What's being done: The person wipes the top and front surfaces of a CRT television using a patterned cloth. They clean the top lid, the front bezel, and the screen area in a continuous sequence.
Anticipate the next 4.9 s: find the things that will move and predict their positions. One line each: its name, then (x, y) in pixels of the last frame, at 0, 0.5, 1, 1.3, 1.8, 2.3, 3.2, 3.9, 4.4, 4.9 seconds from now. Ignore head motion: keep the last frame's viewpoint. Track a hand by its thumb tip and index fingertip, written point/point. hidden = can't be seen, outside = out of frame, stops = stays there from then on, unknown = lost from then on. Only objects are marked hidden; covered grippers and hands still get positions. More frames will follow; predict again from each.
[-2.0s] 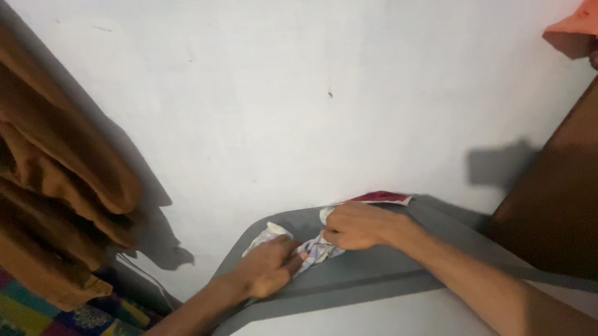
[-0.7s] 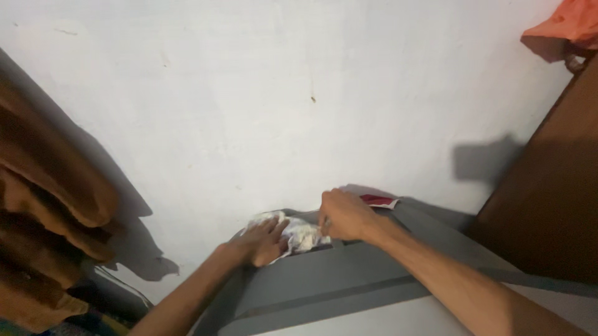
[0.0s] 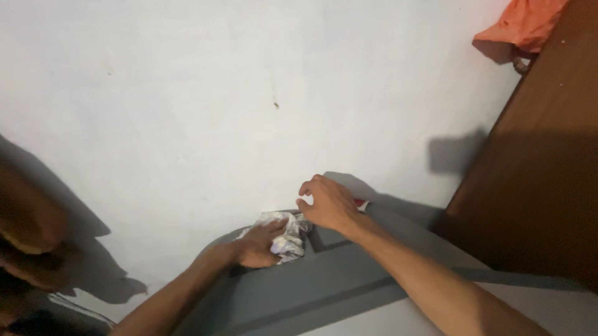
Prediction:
white patterned cloth: (284, 235) (285, 231) (290, 233) (296, 240) (293, 239) (296, 226) (340, 241) (368, 231) (349, 214) (370, 225)
left hand: (280, 261)/(287, 226) (286, 244)/(291, 223) (287, 253)/(298, 229) (293, 259)/(299, 238) (298, 245)/(305, 226) (298, 230)/(308, 214) (322, 251)/(343, 233) (370, 231)/(377, 214) (340, 211)/(344, 207) (371, 238)/(378, 212)
right hand: (301, 202)/(303, 196) (300, 203)/(302, 195) (304, 206)/(305, 198) (302, 206)/(306, 198) (304, 208)/(306, 199) (309, 201)/(311, 194) (332, 177)/(335, 176) (335, 175)/(336, 174) stops

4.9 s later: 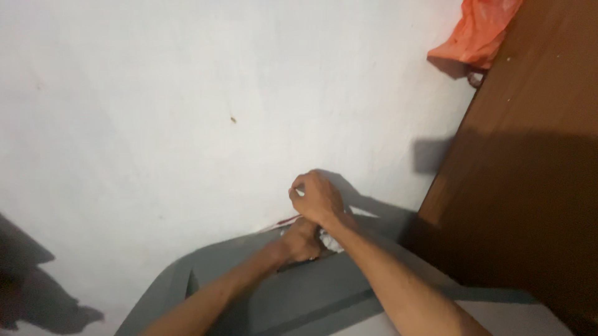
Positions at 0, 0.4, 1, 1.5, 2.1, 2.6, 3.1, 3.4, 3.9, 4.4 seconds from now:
white patterned cloth: (328, 240) (316, 230) (331, 245) (292, 255) (308, 262) (305, 281) (342, 263) (324, 275) (293, 245) (294, 225)
left hand: (329, 253)/(336, 226) (316, 219)/(322, 205) (328, 256)/(334, 230) (283, 270)/(298, 255) (279, 280)/(314, 264) (318, 310)/(335, 294) (374, 282)/(378, 260) (338, 297)/(347, 268) (291, 257)/(289, 242) (331, 239)/(332, 227)
right hand: (293, 192)/(295, 191) (291, 193)/(293, 192) (295, 179)/(296, 178) (291, 184)/(292, 182) (289, 187)/(293, 187) (296, 187)/(295, 188) (320, 169)/(319, 170) (317, 170)/(316, 170) stops

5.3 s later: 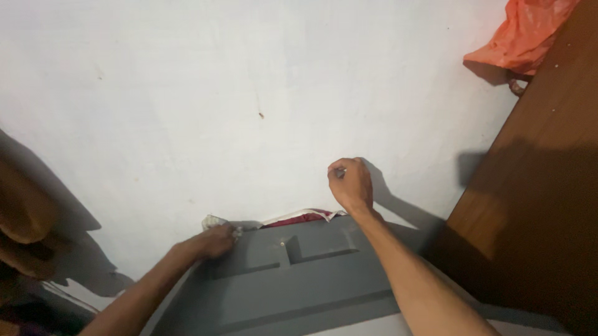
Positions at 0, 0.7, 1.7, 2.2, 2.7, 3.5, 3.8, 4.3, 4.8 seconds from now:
white patterned cloth: (220, 227) (266, 239) (340, 234) (353, 232) (368, 220) (403, 233) (454, 278) (482, 293) (466, 279)
left hand: (235, 235)/(233, 231) (262, 261)/(274, 241) (321, 256)/(353, 254) (344, 235)/(354, 226) (364, 233)/(380, 226) (405, 243)/(412, 242) (443, 282)/(455, 282) (469, 302)/(487, 293) (436, 286)/(459, 282)
right hand: (332, 171)/(332, 171) (332, 173)/(332, 173) (336, 172)/(333, 172) (359, 159)/(355, 159) (391, 147)/(387, 148) (415, 201)/(413, 196) (423, 200)/(424, 193) (426, 201)/(428, 194) (426, 204)/(428, 201)

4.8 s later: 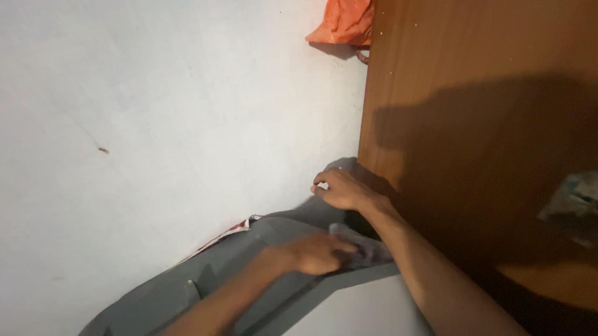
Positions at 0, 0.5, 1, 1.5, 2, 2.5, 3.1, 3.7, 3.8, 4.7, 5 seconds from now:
white patterned cloth: (359, 247) (336, 250) (332, 236) (313, 252) (311, 256) (281, 218) (278, 219) (274, 221) (272, 221) (267, 245) (216, 304)
left hand: (335, 265)/(356, 252) (325, 277)/(347, 271) (328, 244)/(337, 239) (291, 277)/(315, 267) (292, 287)/(310, 266) (284, 230)/(294, 225) (272, 221)/(281, 208) (275, 224)/(277, 221) (278, 234)/(291, 227) (278, 282)/(282, 268) outside/(219, 328)
right hand: (314, 189)/(318, 185) (314, 190)/(316, 187) (313, 191)/(316, 187) (312, 191)/(314, 189) (311, 193)/(312, 189) (312, 192)/(314, 189) (312, 193)/(313, 189) (310, 198)/(312, 193) (307, 194)/(309, 190) (256, 260)/(265, 241) outside/(207, 308)

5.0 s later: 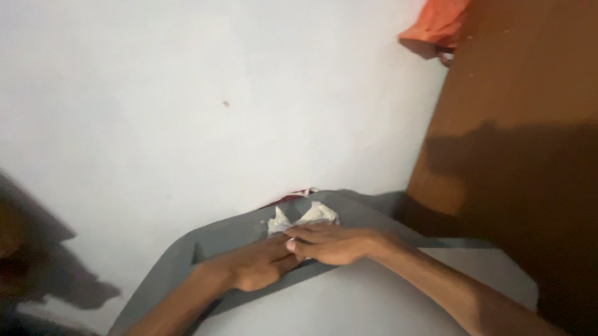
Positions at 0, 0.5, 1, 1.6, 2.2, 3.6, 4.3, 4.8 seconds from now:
white patterned cloth: (303, 222) (201, 290) (301, 333) outside outside outside outside outside
left hand: (295, 256)/(300, 242) outside/(210, 308) outside outside outside outside outside outside
right hand: (290, 245)/(289, 229) (204, 324)/(204, 288) outside outside outside outside outside outside

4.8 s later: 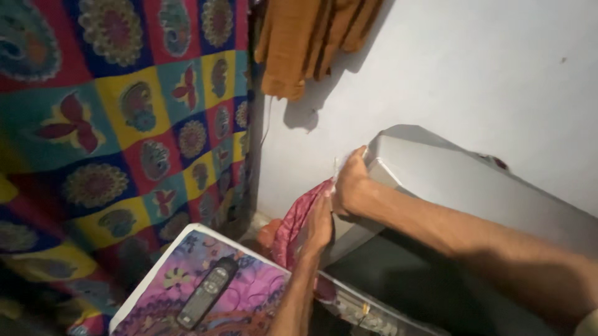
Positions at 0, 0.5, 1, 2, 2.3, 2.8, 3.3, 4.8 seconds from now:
white patterned cloth: (336, 182) (328, 173) (334, 160) (327, 179) (344, 155) (324, 184) (309, 216) (465, 214)
left hand: (326, 195)/(332, 183) (326, 188)/(334, 179) (331, 185)/(338, 173) (349, 218)/(341, 190) (370, 210)/(360, 168) (343, 228)/(337, 197) (328, 244)/(324, 221) (472, 247)/(512, 210)
right hand: (341, 205)/(347, 186) (332, 202)/(339, 169) (331, 190)/(339, 158) (332, 208)/(332, 178) (348, 187)/(354, 150) (326, 218)/(329, 183) (312, 241)/(312, 215) (492, 201)/(492, 186)

